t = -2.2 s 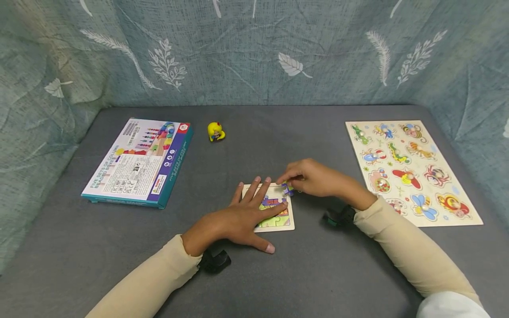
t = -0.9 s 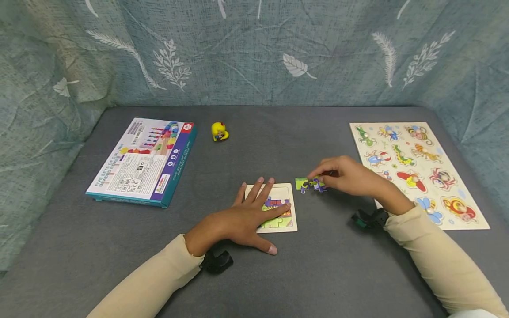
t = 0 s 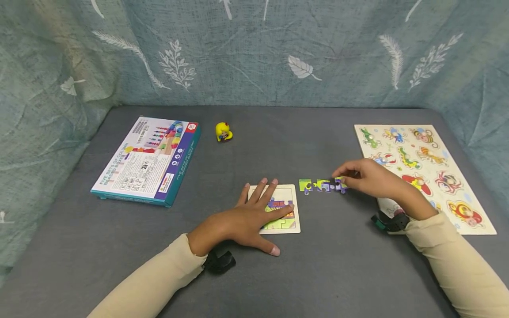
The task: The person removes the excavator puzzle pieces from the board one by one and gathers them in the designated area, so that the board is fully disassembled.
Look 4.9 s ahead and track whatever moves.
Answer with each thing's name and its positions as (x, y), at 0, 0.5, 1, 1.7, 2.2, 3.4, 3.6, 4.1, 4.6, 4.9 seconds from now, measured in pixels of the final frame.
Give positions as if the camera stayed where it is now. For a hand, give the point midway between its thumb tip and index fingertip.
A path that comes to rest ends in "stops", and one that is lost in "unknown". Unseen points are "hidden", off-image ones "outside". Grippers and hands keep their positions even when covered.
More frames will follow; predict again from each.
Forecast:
left hand: (276, 226) (275, 226) (275, 226) (276, 225) (278, 224) (257, 231) stops
right hand: (326, 177) (325, 180) (324, 180) (319, 169) (305, 166) (271, 183) (268, 184) (259, 190) (253, 196) (253, 196)

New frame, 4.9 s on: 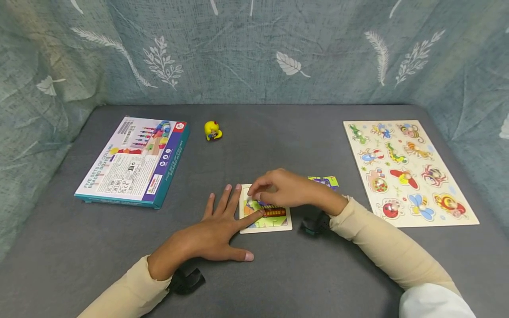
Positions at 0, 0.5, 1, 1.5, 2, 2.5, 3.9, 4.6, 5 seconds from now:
green and orange edge puzzle piece: (251, 206) (251, 206) (251, 207) (251, 206) (251, 207) (256, 202) (288, 191) (300, 196) (300, 198)
right hand: (244, 195) (243, 195) (241, 197) (241, 201) (240, 200) (245, 193) (276, 185) (288, 188) (288, 191)

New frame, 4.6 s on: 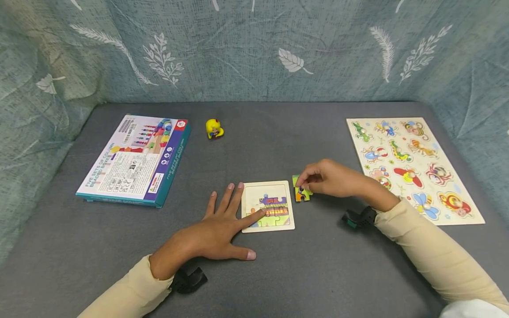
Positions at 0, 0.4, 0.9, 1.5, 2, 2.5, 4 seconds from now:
right hand: (290, 187) (290, 189) (291, 187) (292, 186) (287, 183) (274, 183) (262, 191)

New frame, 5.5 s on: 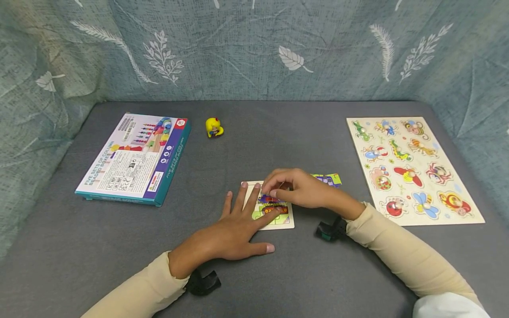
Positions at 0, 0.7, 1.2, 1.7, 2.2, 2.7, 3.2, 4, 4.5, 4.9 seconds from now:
purple and orange excavator puzzle piece: (266, 201) (268, 203) (269, 202) (270, 199) (274, 195) (286, 193) (301, 191) (314, 195) (321, 197) (320, 195)
right hand: (257, 193) (256, 200) (255, 197) (255, 194) (262, 188) (272, 187) (284, 185) (300, 186) (305, 190) (306, 188)

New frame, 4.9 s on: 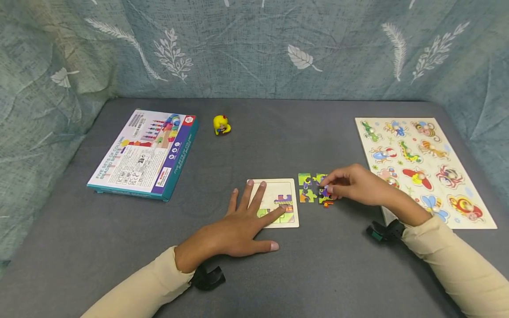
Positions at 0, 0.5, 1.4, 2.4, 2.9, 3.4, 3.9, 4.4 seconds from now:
right hand: (312, 188) (312, 187) (313, 184) (298, 181) (283, 183) (276, 185) (273, 185) (272, 181)

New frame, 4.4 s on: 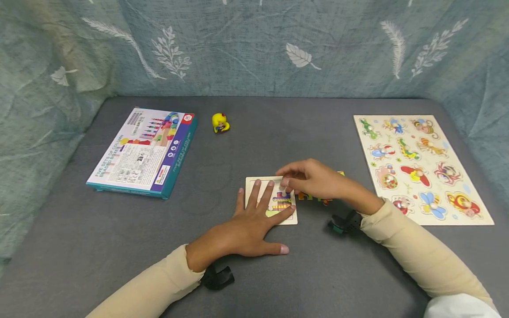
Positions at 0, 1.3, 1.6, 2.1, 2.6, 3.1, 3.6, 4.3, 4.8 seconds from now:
pink and purple striped puzzle piece: (283, 197) (283, 197) (283, 197) (283, 198) (284, 195) (291, 192) (304, 190) (323, 188) (331, 188)
right hand: (271, 178) (268, 190) (270, 190) (271, 194) (272, 191) (278, 187) (291, 185) (310, 184) (317, 183)

